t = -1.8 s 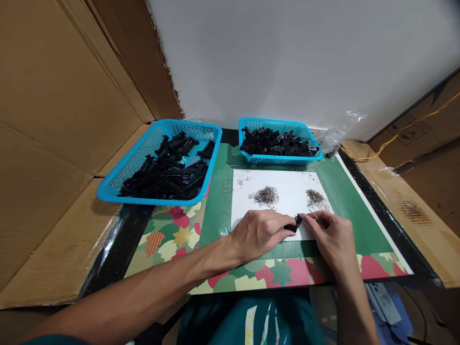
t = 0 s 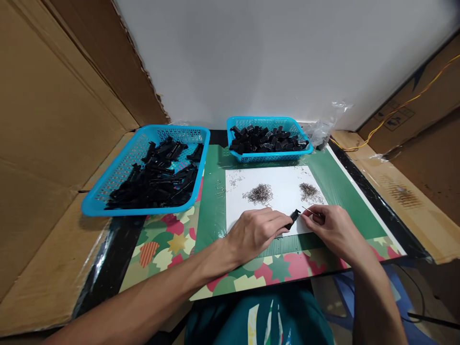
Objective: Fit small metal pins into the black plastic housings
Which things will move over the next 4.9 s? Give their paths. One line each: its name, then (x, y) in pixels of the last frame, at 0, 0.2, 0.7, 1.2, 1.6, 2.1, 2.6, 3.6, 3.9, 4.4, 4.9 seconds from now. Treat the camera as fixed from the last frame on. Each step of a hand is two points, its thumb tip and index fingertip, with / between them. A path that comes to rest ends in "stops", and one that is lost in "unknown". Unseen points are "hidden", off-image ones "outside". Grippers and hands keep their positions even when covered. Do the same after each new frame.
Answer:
black plastic housing: (293, 218) (292, 218) (294, 220) (295, 221) (295, 221) (294, 219) (293, 217) (295, 220) (295, 220) (293, 219) (277, 173)
thin metal pick tool: (308, 210) (307, 208) (306, 211) (307, 210) (306, 211) (307, 212) (312, 209) (322, 203) (322, 204) (319, 202) (322, 207)
left hand: (288, 229)/(291, 225) (286, 227)/(291, 224) (282, 225)/(290, 226) (283, 226)/(291, 227) (280, 226)/(291, 227) (285, 227)/(291, 227) (287, 224)/(289, 221) (286, 225)/(290, 224) (281, 224)/(292, 222) (281, 224)/(292, 222) (267, 179)/(269, 167)
right hand: (302, 215)/(304, 224) (302, 213)/(306, 223) (305, 216)/(307, 225) (306, 216)/(309, 225) (306, 218)/(308, 227) (302, 213)/(308, 227) (306, 215)/(300, 216) (309, 204)/(310, 213) (305, 206)/(308, 215) (304, 206)/(306, 215) (311, 207)/(305, 216)

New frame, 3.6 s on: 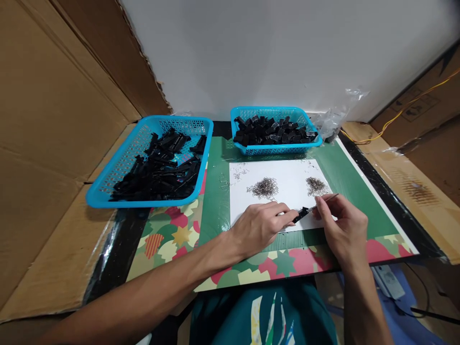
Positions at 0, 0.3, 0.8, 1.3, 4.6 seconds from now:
black plastic housing: (300, 215) (300, 215) (299, 214) (283, 165) hidden
left hand: (291, 220)/(295, 219) (285, 219)/(297, 217) (286, 218)/(296, 216) (272, 172)/(275, 159) (294, 113)/(293, 109)

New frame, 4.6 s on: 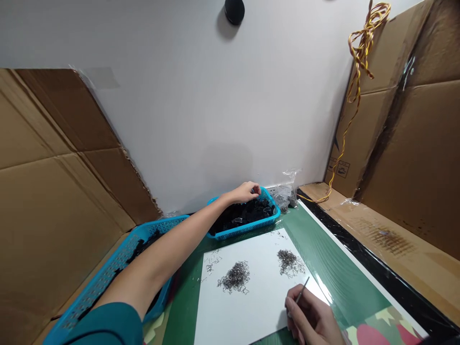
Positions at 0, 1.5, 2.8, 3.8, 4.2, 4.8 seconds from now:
black plastic housing: hidden hidden (206, 263) (238, 297) (245, 302) (252, 296)
thin metal pick tool: hidden (312, 303) (316, 282) (302, 289) (309, 286) (307, 289)
left hand: (262, 196)/(262, 191) (186, 228)/(176, 236) (201, 248)/(200, 259) (246, 306)/(256, 278) (254, 308)/(260, 320) (249, 302)/(265, 298)

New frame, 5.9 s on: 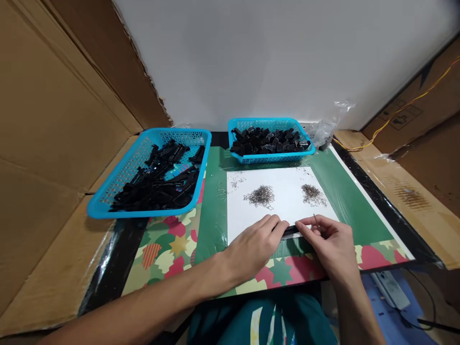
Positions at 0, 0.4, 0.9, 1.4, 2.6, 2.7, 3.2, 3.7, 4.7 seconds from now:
black plastic housing: (290, 230) (289, 227) (291, 226) (292, 227) (292, 227) (292, 228) (289, 229) (297, 256) (291, 220)
thin metal pick tool: (317, 222) (320, 224) (315, 224) (311, 227) (321, 219) (320, 218) (318, 214) (290, 207) hidden
left hand: (270, 238)/(290, 229) (285, 236)/(288, 228) (283, 235)/(287, 234) (285, 237)/(287, 240) (282, 239)/(288, 238) (281, 239)/(289, 239) (287, 239)/(288, 236) (297, 272)/(300, 268) (291, 225)/(291, 236)
right hand: (298, 221)/(299, 226) (299, 224)/(302, 229) (296, 224)/(300, 230) (295, 224)/(301, 238) (303, 215)/(302, 227) (302, 215)/(301, 226) (303, 211)/(301, 225) (275, 209)/(277, 212) (291, 232)/(290, 235)

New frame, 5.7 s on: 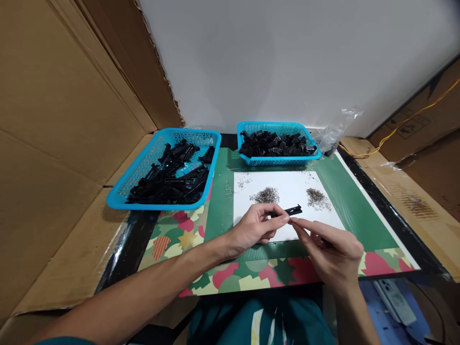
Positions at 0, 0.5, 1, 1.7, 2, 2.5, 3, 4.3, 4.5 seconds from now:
black plastic housing: (289, 212) (287, 211) (285, 208) (292, 209) (294, 208) (296, 212) stops
thin metal pick tool: hidden hidden hidden hidden hidden (309, 243) (307, 244) (306, 254) (316, 258)
left hand: (293, 218)/(285, 223) (297, 222)/(288, 223) (294, 222)/(288, 225) (292, 221)/(287, 202) (294, 223)/(294, 204) (294, 226)/(297, 208) (294, 227)/(297, 209) (296, 229)/(297, 215) (296, 232)/(294, 212)
right hand: (298, 228)/(290, 221) (302, 230)/(290, 222) (294, 230)/(290, 226) (300, 227)/(297, 226) (296, 228)/(292, 228) (297, 230)/(291, 229) (302, 231)/(292, 231) (305, 234)/(293, 235) (302, 235)/(295, 232)

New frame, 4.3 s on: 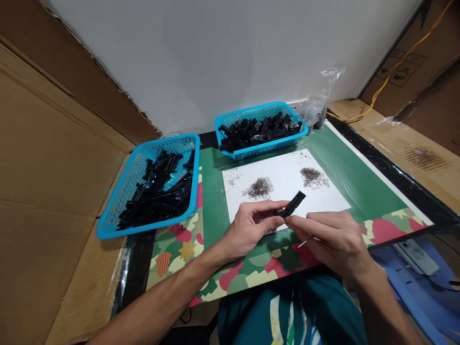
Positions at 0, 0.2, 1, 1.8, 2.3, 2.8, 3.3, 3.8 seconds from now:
black plastic housing: (291, 206) (288, 205) (289, 203) (291, 206) (287, 212) (282, 218) (281, 217) (288, 210)
thin metal pick tool: (303, 243) (314, 246) hidden hidden hidden (298, 194) (296, 197) hidden
left hand: (289, 220)/(291, 203) (289, 224)/(287, 201) (287, 216)/(290, 202) (284, 214)/(286, 197) (281, 220)/(282, 213) (282, 223)/(284, 218) (280, 220)/(285, 220) (281, 216)/(282, 209)
right hand: (300, 223)/(287, 226) (296, 225)/(288, 224) (298, 219)/(284, 218) (300, 211)/(289, 215) (307, 203)/(294, 201) (282, 200)/(292, 219) (281, 205)/(284, 217) (340, 177)/(338, 204)

